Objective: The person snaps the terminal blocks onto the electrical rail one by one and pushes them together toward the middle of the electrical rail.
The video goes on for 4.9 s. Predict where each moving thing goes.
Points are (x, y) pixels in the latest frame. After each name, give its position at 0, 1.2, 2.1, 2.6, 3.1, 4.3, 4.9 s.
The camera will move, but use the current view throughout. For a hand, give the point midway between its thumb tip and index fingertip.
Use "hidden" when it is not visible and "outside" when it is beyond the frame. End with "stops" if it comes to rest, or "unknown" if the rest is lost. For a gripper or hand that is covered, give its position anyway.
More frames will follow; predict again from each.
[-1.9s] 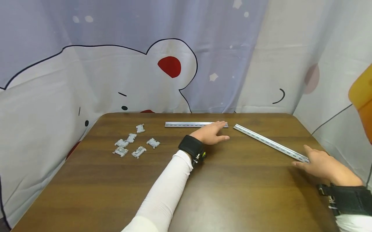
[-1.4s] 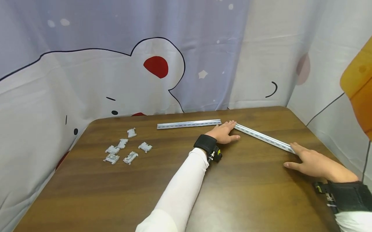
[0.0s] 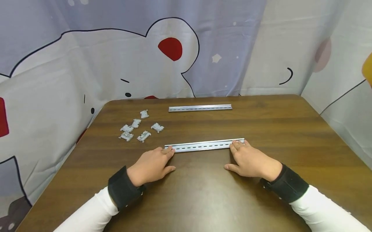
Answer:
slotted metal DIN rail: (205, 146) (204, 137) stops
left hand: (174, 158) (170, 141) (173, 139) (174, 140) (173, 139) (146, 134) (147, 135)
right hand: (226, 154) (237, 141) (234, 139) stops

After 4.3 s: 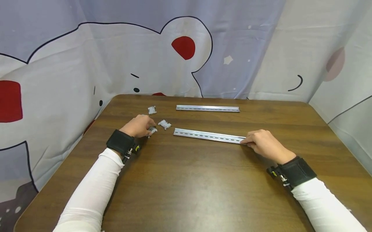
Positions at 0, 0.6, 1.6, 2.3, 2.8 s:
gray terminal block: (152, 131) (153, 132) (176, 129) (176, 130) (177, 132)
left hand: (153, 130) (154, 131) (177, 124) stops

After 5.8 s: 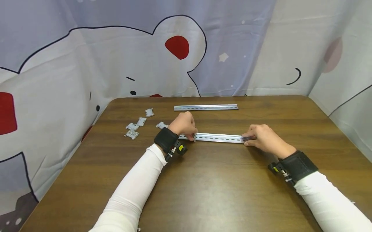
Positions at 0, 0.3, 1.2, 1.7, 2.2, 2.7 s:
gray terminal block: (195, 137) (202, 137) (221, 138) (224, 139) (224, 138) (224, 135)
left hand: (193, 132) (199, 132) (217, 133) (222, 135) (223, 135) (219, 128)

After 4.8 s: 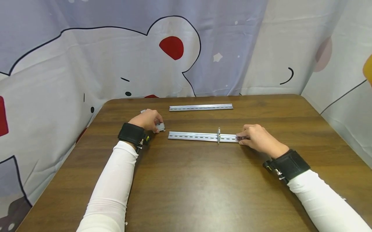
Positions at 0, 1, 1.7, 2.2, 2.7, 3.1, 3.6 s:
gray terminal block: (160, 127) (164, 131) (170, 135) (171, 134) (170, 134) (170, 135) (176, 135)
left hand: (159, 127) (164, 128) (168, 128) (169, 127) (170, 128) (168, 130) (175, 131)

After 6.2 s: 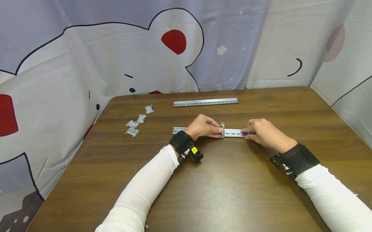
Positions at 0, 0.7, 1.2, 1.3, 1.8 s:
left hand: (220, 130) (220, 130) (218, 128) (216, 128) (196, 123)

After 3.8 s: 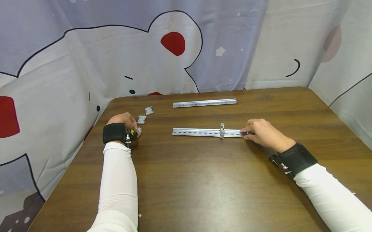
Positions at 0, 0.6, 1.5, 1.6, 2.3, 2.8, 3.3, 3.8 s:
gray terminal block: (138, 131) (142, 130) (157, 130) (158, 130) (170, 131) (174, 131) stops
left hand: (136, 131) (138, 131) (154, 129) (155, 129) (168, 127) (173, 127) (175, 122) (175, 119)

